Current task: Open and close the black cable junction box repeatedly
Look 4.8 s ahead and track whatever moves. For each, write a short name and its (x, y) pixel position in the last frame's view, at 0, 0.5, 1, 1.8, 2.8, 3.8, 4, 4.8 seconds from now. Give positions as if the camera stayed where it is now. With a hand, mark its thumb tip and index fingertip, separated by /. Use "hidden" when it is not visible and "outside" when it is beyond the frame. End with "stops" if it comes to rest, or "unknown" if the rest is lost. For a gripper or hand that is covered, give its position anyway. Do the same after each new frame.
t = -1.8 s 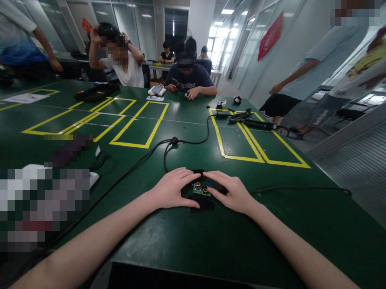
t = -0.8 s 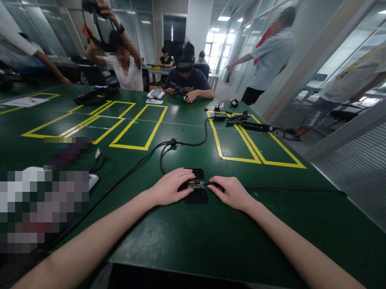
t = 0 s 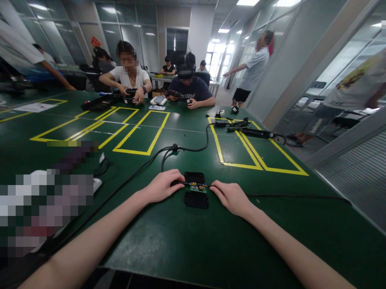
black junction box lid: (194, 177) (194, 177) (194, 177) (194, 177) (196, 180) (197, 189) stops
black junction box base: (197, 201) (197, 201) (197, 201) (199, 193) (197, 193) (197, 196) (196, 195) (200, 198)
left hand: (183, 185)/(183, 185) (184, 184)/(183, 188) (180, 188)/(178, 190) (187, 185)/(187, 190) (190, 189)/(189, 177) (192, 187)/(191, 186) (191, 184)/(192, 185) (192, 187)/(193, 187)
right hand: (210, 187)/(211, 192) (212, 187)/(214, 197) (207, 192)/(209, 194) (207, 185)/(208, 183) (202, 182)/(202, 178) (202, 199)/(200, 187) (203, 196)/(202, 186) (204, 202)/(203, 190)

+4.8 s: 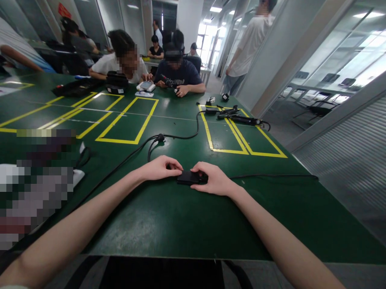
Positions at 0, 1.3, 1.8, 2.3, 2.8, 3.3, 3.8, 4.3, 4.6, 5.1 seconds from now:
black junction box lid: (188, 176) (189, 175) (195, 172) (194, 173) (244, 136) (249, 148) (251, 149) (254, 149) (256, 150) (249, 148)
black junction box base: (188, 181) (190, 179) (196, 176) (194, 177) (243, 140) (247, 151) (250, 151) (248, 154) stops
black power cable with inline circuit board: (188, 179) (190, 177) (196, 174) (194, 174) (245, 138) (248, 149) stops
left hand: (182, 174)/(183, 174) (189, 181)/(188, 172) (187, 176)/(189, 166) (187, 173)/(193, 166) (182, 172)/(185, 172) (182, 173)/(184, 174) (184, 176)/(186, 177) stops
right hand: (193, 188)/(192, 177) (191, 179)/(186, 173) (192, 179)/(190, 167) (194, 169)/(191, 172) (254, 135)/(244, 142) (248, 148)/(250, 148) (245, 150)/(250, 148) (259, 148)/(259, 148) (248, 150)/(261, 144) (245, 152)/(250, 150)

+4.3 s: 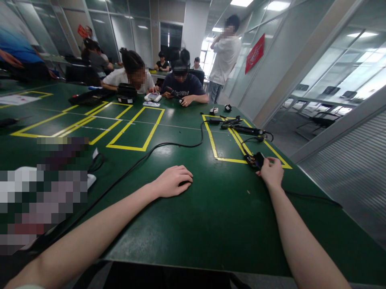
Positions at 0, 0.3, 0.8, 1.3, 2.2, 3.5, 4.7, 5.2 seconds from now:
black junction box lid: (259, 159) (261, 160) (254, 157) (196, 179) (191, 168) (187, 164) stops
black junction box base: (253, 164) (254, 162) (251, 161) (193, 188) (191, 191) stops
black power cable with inline circuit board: (253, 161) (254, 160) (253, 160) (194, 187) (193, 184) (189, 182) (187, 177) (185, 172)
left hand: (190, 184)/(191, 185) (190, 184)/(191, 185) (190, 184)/(191, 186) (197, 195)/(193, 184) (194, 197)/(200, 174) (190, 189)/(194, 176) (171, 160)/(158, 170) (169, 162)/(153, 165)
right hand: (264, 158)/(264, 158) (252, 159)/(266, 154) (250, 162)/(255, 160) (195, 192)/(192, 186) (194, 188)/(187, 182) (200, 183)/(203, 185) (207, 173)/(218, 184) (219, 170)/(232, 179)

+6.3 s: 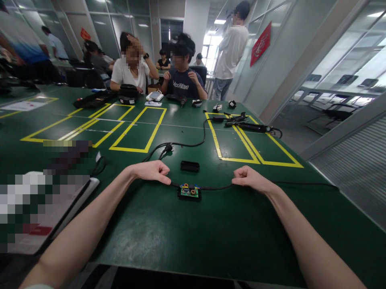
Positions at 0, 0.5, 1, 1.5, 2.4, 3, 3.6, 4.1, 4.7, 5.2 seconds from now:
black junction box lid: (190, 166) (190, 166) (190, 166) (190, 166) (190, 166) (190, 166) (192, 170) (194, 174) (200, 180) (196, 181)
black junction box base: (190, 196) (190, 196) (190, 196) (190, 196) (192, 188) (193, 185) (194, 185) (193, 189) (200, 186) (197, 185)
black power cable with inline circuit board: (189, 192) (191, 195) (192, 193) (191, 187) (192, 188) (194, 182) (194, 182) (193, 187) (197, 186) (196, 184)
left hand: (174, 186)/(157, 174) (176, 188)/(158, 176) (178, 181)/(159, 173) (177, 183)/(159, 174) (182, 185)/(178, 188) (183, 180)/(181, 178) (183, 181)/(190, 177) (191, 194)/(192, 183) (194, 189)/(197, 185) (195, 192)/(194, 178)
right hand: (229, 182)/(244, 183) (226, 178)/(243, 180) (226, 173)/(242, 178) (224, 176)/(241, 179) (204, 186)/(204, 194) (204, 180)/(207, 187) (205, 178)/(196, 171) (204, 180)/(199, 179) (202, 188)/(197, 179) (201, 187)/(199, 182)

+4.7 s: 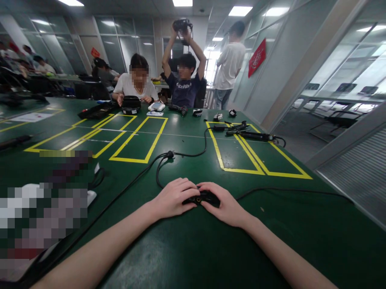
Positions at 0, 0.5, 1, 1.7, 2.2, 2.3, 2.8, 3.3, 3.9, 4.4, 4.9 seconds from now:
black junction box lid: (202, 194) (198, 194) (198, 195) (199, 194) (199, 196) (199, 196) (200, 196) (199, 197) (199, 196) (199, 192) (219, 172)
black junction box base: (201, 201) (198, 200) (198, 201) (199, 199) (199, 201) (199, 201) (200, 201) (199, 203) (199, 202) (198, 198) (218, 176)
black power cable with inline circuit board: (199, 199) (198, 197) (198, 197) (199, 196) (199, 198) (199, 198) (200, 198) (200, 198) (200, 198) (200, 194) (219, 173)
left hand: (196, 203)/(199, 198) (197, 206)/(195, 190) (195, 205)/(196, 189) (192, 201)/(196, 188) (195, 202)/(195, 193) (197, 203)/(194, 195) (198, 202)/(196, 193) (201, 206)/(199, 191) (200, 205)/(193, 193) (199, 197)/(189, 196) (194, 191)/(198, 172)
right hand: (204, 201)/(198, 192) (204, 201)/(201, 194) (204, 200)/(201, 194) (202, 200)/(199, 192) (200, 202)/(197, 193) (200, 202)/(197, 194) (199, 202)/(198, 193) (203, 201)/(197, 193) (205, 205)/(197, 192) (203, 201)/(197, 189) (221, 178)/(219, 167)

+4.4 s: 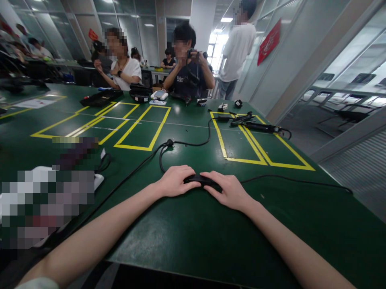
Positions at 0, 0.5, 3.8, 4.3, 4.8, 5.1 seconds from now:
black junction box lid: (201, 178) (222, 160) (282, 157) (280, 156) (280, 157) (258, 159)
black junction box base: (201, 183) (221, 163) (274, 162) (272, 161) (272, 162) (250, 162)
black power cable with inline circuit board: (201, 181) (222, 161) (282, 163) (280, 161) (280, 163) (254, 160)
left hand: (200, 184)/(191, 182) (196, 177)/(201, 159) (195, 184)/(198, 181) stops
right hand: (205, 187)/(199, 176) (223, 167)/(221, 156) (272, 163)/(275, 161) (274, 162)/(281, 157) (271, 162)/(273, 159) (248, 163)/(253, 160)

